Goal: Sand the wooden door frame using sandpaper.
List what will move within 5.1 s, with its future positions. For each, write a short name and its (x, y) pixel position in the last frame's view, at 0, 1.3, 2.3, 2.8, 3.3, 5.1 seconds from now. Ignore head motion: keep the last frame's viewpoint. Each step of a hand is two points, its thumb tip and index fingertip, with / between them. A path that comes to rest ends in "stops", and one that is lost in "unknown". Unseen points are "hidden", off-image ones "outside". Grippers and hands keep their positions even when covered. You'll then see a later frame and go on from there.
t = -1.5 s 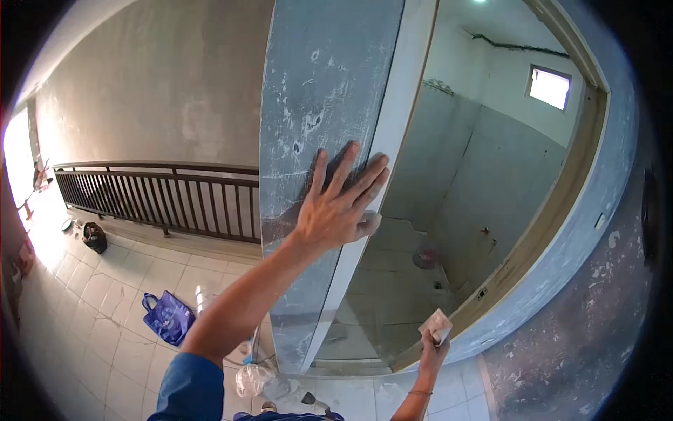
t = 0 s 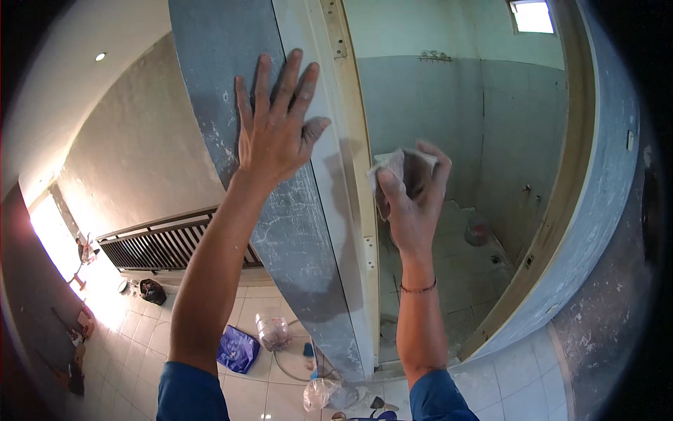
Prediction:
folded piece of sandpaper: (401, 175) (328, 131) (327, 90) (328, 115) (334, 115) (344, 161)
left hand: (322, 115)/(315, 65) (294, 109)/(284, 71) (299, 112)/(283, 73) (309, 121)/(297, 77) (305, 121)/(297, 78) (298, 130)/(295, 95)
right hand: (381, 172)/(418, 145) (319, 145)/(338, 117) (314, 109)/(326, 78) (325, 132)/(330, 97) (332, 122)/(329, 98) (345, 176)/(353, 155)

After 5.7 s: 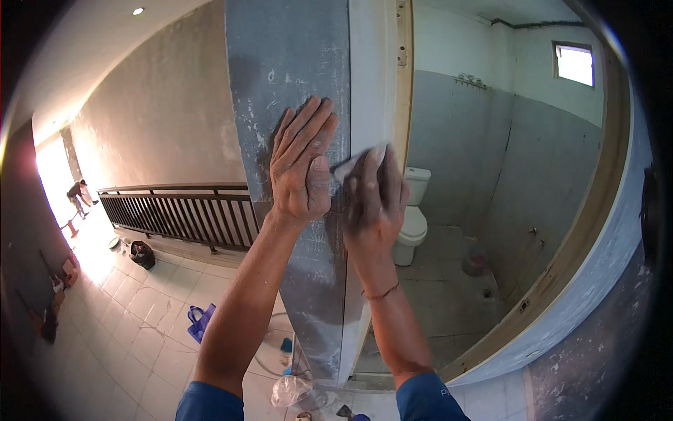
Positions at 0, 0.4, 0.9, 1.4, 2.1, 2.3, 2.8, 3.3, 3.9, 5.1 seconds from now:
folded piece of sandpaper: (355, 166) (358, 104) (362, 116) (364, 111) (365, 120) (365, 101) (370, 121) (367, 114) (361, 98) (362, 120)
left hand: (322, 150)/(333, 117) (325, 150)/(335, 119) (329, 156)/(332, 113) (329, 159)/(330, 113) (341, 156)/(335, 116) (340, 154)/(334, 117) (336, 150)/(331, 116) (338, 152)/(334, 120) (341, 156)/(339, 123) (335, 153)/(333, 119)
right hand: (354, 177)/(372, 147) (357, 114)/(380, 80) (362, 120)/(379, 87) (378, 118)/(383, 92) (382, 118)/(380, 86) (378, 117)/(376, 86) (386, 123)/(380, 89) (383, 129)/(377, 95) (371, 112)/(370, 79) (373, 118)/(370, 88)

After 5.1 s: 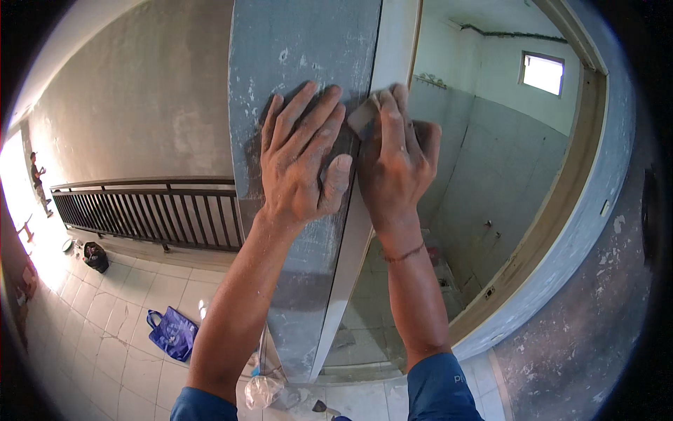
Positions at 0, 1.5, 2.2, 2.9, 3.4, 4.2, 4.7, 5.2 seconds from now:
folded piece of sandpaper: (368, 115) (382, 74) (382, 78) (387, 72) (391, 52) (378, 64) (375, 76) (376, 57)
left hand: (347, 148)/(338, 111) (345, 152)/(338, 120) (360, 152)/(343, 118) (381, 129)/(360, 90) (369, 125)/(352, 82) (356, 117)/(343, 83) (359, 123)/(343, 89) (357, 122)/(344, 93)
right hand: (377, 114)/(383, 84) (391, 81)/(398, 61) (395, 77)/(400, 57) (396, 72)/(403, 55) (396, 70)/(400, 49) (392, 80)/(391, 56) (389, 74)/(388, 56) (388, 74)/(389, 55)

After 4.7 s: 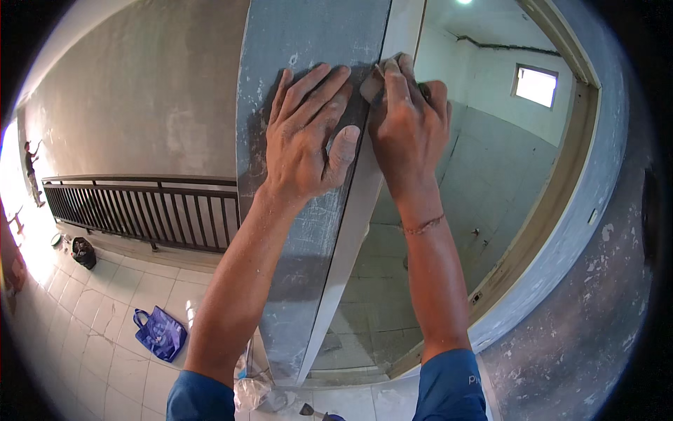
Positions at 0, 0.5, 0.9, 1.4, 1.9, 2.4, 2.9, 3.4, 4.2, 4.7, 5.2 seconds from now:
folded piece of sandpaper: (375, 84) (378, 67) (375, 91) (366, 83) (368, 47) (368, 70) (336, 276) (336, 390) (348, 407) outside outside
left hand: (360, 128)/(345, 95) (358, 127)/(346, 99) (356, 125)/(344, 96) (352, 127)/(346, 95) (350, 130)/(344, 96) (351, 130)/(344, 96) (351, 148)/(339, 99) (421, 105)/(426, 45) outside/(289, 420) outside outside
right hand: (388, 83)/(389, 66) (387, 83)/(390, 66) (390, 89)/(389, 65) (382, 81)/(381, 63) (381, 64)/(382, 52) (384, 60)/(381, 47) (348, 286)/(342, 270) (342, 380)/(339, 377) (349, 398)/(347, 398) outside/(292, 415) outside

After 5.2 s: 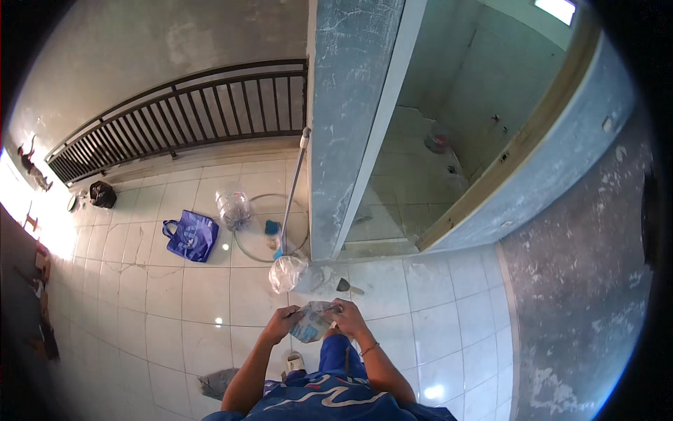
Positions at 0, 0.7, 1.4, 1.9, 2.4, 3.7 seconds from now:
folded piece of sandpaper: (312, 321) (302, 366) (416, 387) (411, 374) (424, 365) (451, 387)
left hand: (303, 315)/(305, 318) (295, 369)/(300, 364) (408, 400)/(411, 385) (403, 363)/(404, 359) (422, 376)/(422, 356) (447, 389)/(449, 372)
right hand: (326, 314)/(328, 305) (319, 349)/(318, 347) (434, 373)/(430, 370) (424, 377)/(422, 365) (438, 370)/(441, 356) (462, 397)/(462, 384)

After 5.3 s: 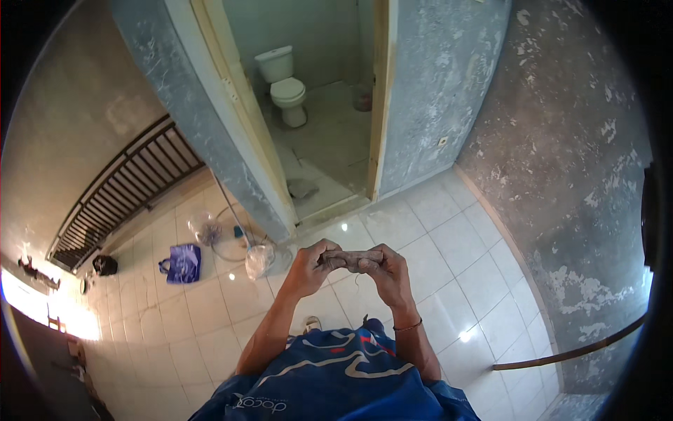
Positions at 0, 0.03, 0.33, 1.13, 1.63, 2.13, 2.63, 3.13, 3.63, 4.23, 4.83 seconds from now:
folded piece of sandpaper: (350, 260) (351, 256) (345, 231) (398, 157) (413, 131) (399, 92) (386, 50) (380, 43) (384, 54) (383, 55) (386, 87)
left hand: (341, 265)/(337, 254) (341, 261)/(338, 252) (324, 228)/(329, 229) (346, 137)/(351, 134) (361, 55)/(361, 48) (394, 30)/(401, 26) (394, 24)/(401, 17) (391, 20)/(397, 15) (389, 20)/(395, 15) (392, 21)/(397, 17) (387, 34)/(373, 11)
right hand: (358, 263)/(359, 262) (360, 257)/(360, 258) (350, 237)/(346, 229) (389, 152)/(393, 151) (406, 131)/(414, 128) (395, 93)/(398, 88) (376, 58)/(389, 48) (363, 59)/(385, 48) (366, 63)/(389, 51) (363, 63)/(387, 50) (378, 91)/(387, 79)

